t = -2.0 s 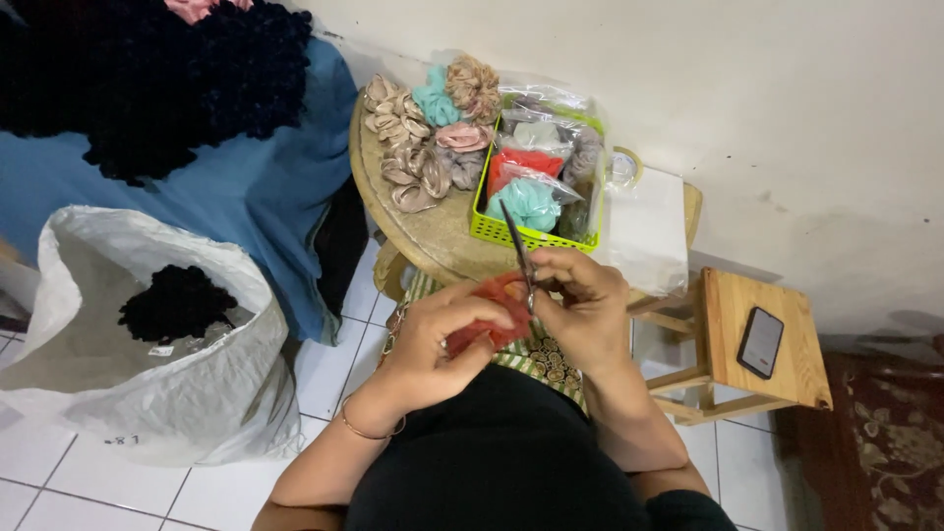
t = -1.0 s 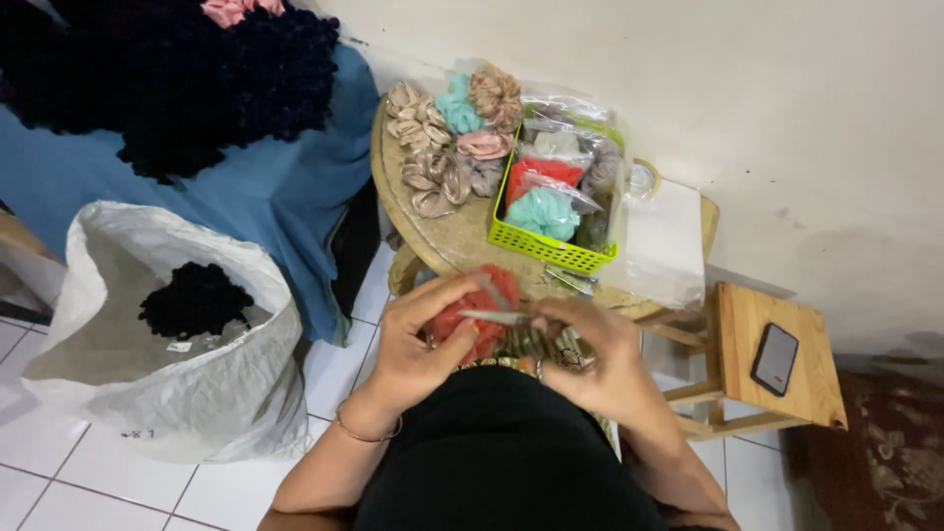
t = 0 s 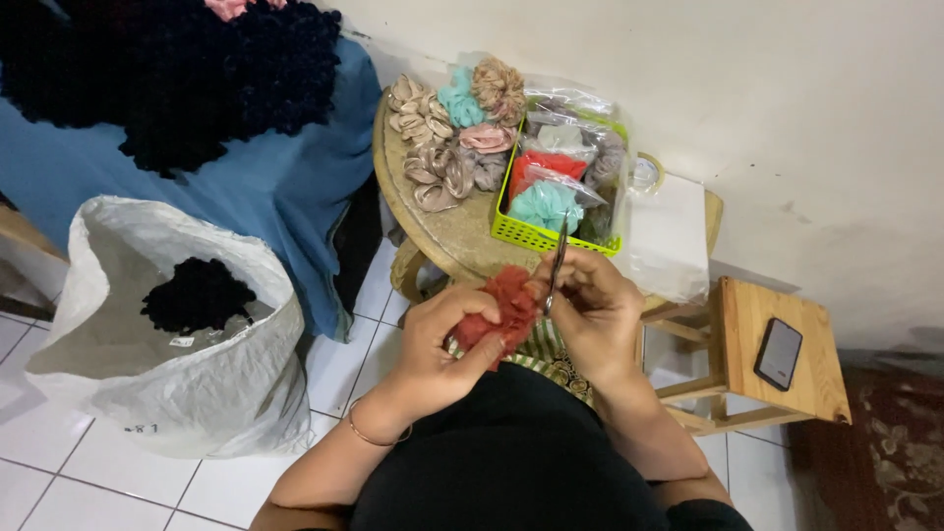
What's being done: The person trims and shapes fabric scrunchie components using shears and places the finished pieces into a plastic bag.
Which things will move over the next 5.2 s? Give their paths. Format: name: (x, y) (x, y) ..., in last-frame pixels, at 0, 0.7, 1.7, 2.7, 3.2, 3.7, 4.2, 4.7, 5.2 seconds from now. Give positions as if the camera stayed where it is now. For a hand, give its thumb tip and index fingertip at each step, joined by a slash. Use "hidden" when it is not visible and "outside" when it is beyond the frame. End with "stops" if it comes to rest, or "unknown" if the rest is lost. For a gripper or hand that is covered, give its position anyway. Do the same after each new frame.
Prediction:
rust-red fabric scrunchie: (501, 310) (519, 313) (526, 304) (525, 305) (516, 302) (528, 306) (536, 309) (522, 305) (530, 303)
metal shears: (558, 265) (566, 245) (620, 258) (586, 243) (561, 305) (562, 269) (613, 252) (592, 300) (613, 290)
left hand: (504, 330)/(500, 319) (511, 330)/(540, 318) (515, 325)/(532, 298) (531, 322)/(545, 293) (526, 317)/(514, 260) (539, 336)/(532, 326) (533, 337)/(512, 319) (519, 322)/(536, 276) (527, 329)/(534, 275)
right hand: (537, 283)/(548, 254) (534, 285)/(552, 261) (568, 296)/(583, 270) (549, 288)/(563, 259) (564, 326)/(567, 303) (553, 290)/(568, 264) (558, 284)/(578, 263) (559, 332)/(580, 285) (574, 336)/(589, 314)

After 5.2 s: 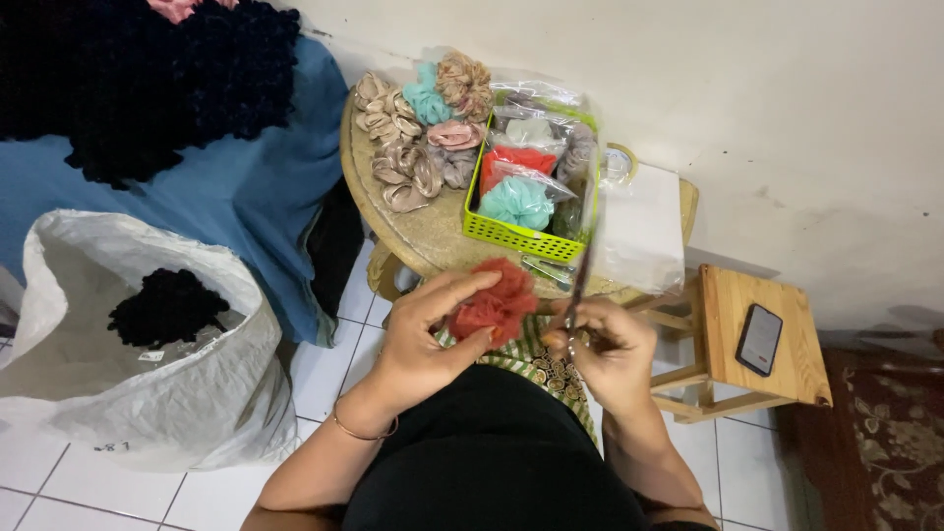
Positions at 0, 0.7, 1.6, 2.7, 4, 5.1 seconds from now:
metal shears: (580, 286) (581, 259) (526, 295) (519, 313) (538, 320) (531, 318)
left hand: (492, 330)/(496, 275) (502, 343)/(529, 331) (510, 328)/(494, 321) (484, 325)/(500, 286) (492, 328)/(482, 264) (492, 328)/(479, 268)
right hand: (543, 335)/(556, 312) (531, 295)/(548, 273) (522, 306)/(536, 276) (521, 348)/(534, 317) (534, 355)/(555, 308) (539, 349)/(554, 313)

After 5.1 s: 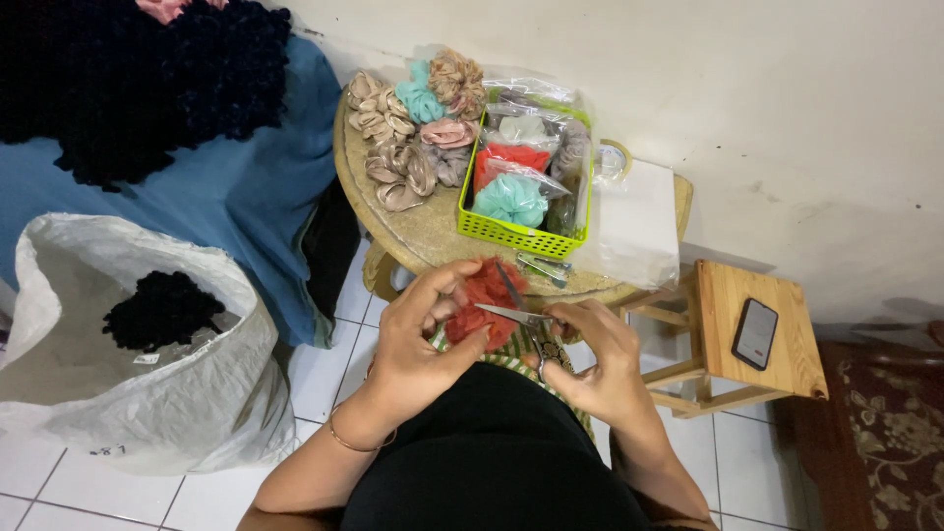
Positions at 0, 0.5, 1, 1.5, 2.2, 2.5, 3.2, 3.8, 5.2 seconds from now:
metal shears: (525, 316) (527, 315) (526, 314) (526, 313) (527, 314) (529, 313) (528, 313) (527, 313) (602, 298)
right hand: (534, 346)/(548, 311) (542, 346)/(550, 310) (546, 346)/(553, 310) (540, 344)/(556, 309) (546, 342)/(556, 309) (539, 346)/(556, 310) (550, 347)/(559, 309) (551, 345)/(555, 312) (559, 337)/(574, 303)

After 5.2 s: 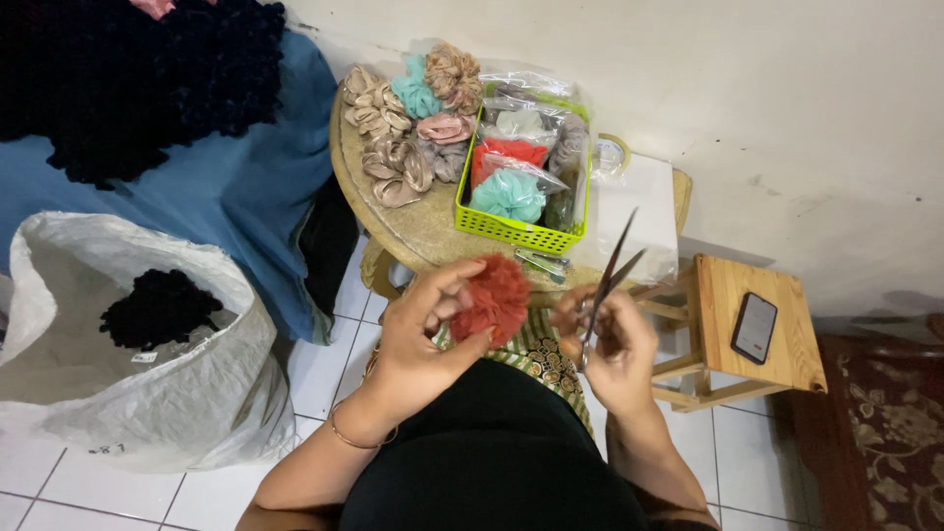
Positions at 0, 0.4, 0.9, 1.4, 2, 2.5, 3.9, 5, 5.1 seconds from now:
rust-red fabric scrunchie: (491, 299) (500, 311) (504, 315) (497, 319) (500, 319) (504, 324) (506, 314) (512, 312) (515, 312)
metal shears: (600, 294) (565, 288) (586, 285) (636, 253) (593, 272) (592, 250) (617, 266) (623, 282) (628, 276)
left hand: (488, 332)/(476, 268) (507, 346)/(501, 257) (520, 338)/(509, 266) (504, 330)/(487, 260) (500, 343)/(504, 332) (507, 343)/(508, 335) (510, 338)/(507, 278) (505, 349)/(531, 312) (504, 353)/(525, 335)
right hand: (557, 334)/(572, 299) (517, 299)/(537, 287) (516, 304)/(537, 293) (556, 277)/(580, 263) (522, 301)/(542, 283) (527, 290)/(550, 272) (545, 295)/(570, 278) (535, 298)/(559, 277) (535, 298)/(564, 278)

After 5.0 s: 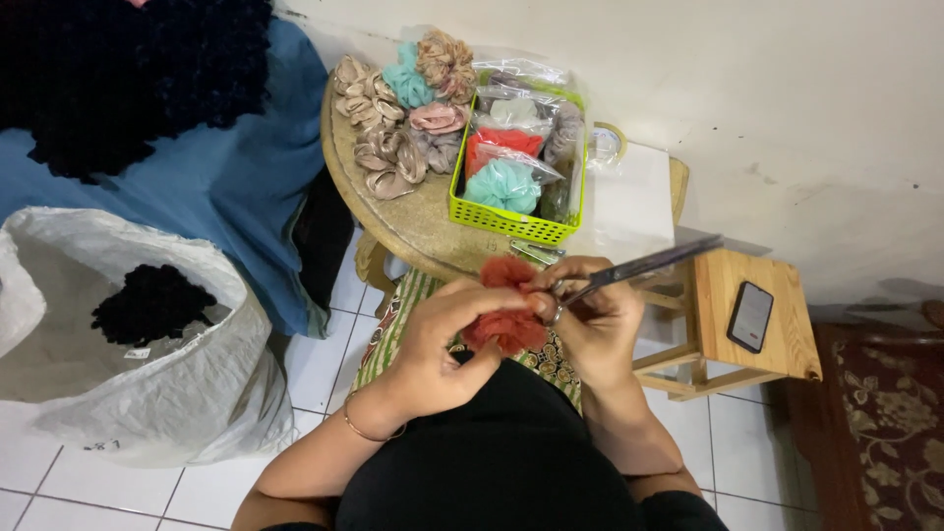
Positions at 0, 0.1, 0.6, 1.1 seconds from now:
metal shears: (619, 273) (625, 267) (650, 258) (608, 289)
left hand: (501, 342)/(527, 304) (500, 345)/(521, 327) (515, 335)/(495, 331) (508, 334)/(508, 313)
right hand: (531, 290)/(555, 268) (531, 289)/(560, 269) (561, 289)/(581, 261) (525, 307)/(553, 291)

